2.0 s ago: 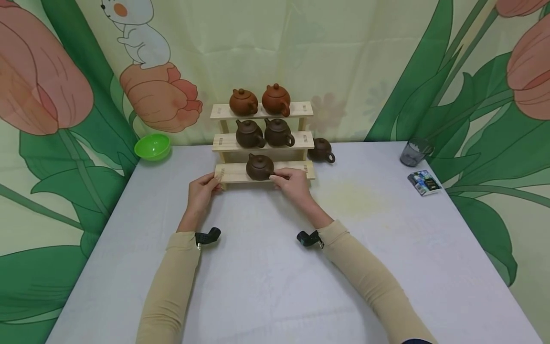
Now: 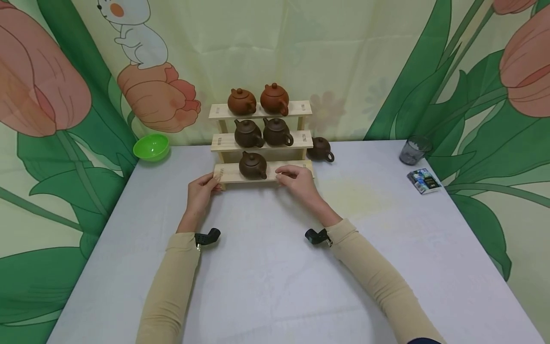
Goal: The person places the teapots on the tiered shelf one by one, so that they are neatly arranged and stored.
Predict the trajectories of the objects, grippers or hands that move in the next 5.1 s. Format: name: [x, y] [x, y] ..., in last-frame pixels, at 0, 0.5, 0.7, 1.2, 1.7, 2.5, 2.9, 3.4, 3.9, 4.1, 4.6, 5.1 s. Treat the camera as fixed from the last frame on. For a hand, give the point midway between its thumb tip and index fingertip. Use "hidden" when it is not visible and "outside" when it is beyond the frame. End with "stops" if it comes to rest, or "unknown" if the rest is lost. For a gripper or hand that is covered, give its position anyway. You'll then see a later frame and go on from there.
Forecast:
right hand: [279, 175] [300, 175] [308, 175] [325, 171] [332, 164] [336, 158] [335, 156] [333, 156] [332, 158] [333, 158] [337, 158] [342, 158]

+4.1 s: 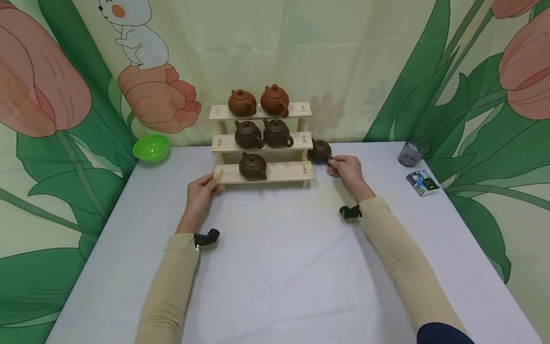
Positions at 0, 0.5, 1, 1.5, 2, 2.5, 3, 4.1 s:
dark brown clay teapot: [320, 152] [324, 152] [328, 150] [330, 149] [329, 150] [326, 154] [326, 157] [295, 166]
right hand: [333, 159] [337, 159] [341, 159] [344, 158] [346, 159] [343, 163] [343, 169] [314, 174]

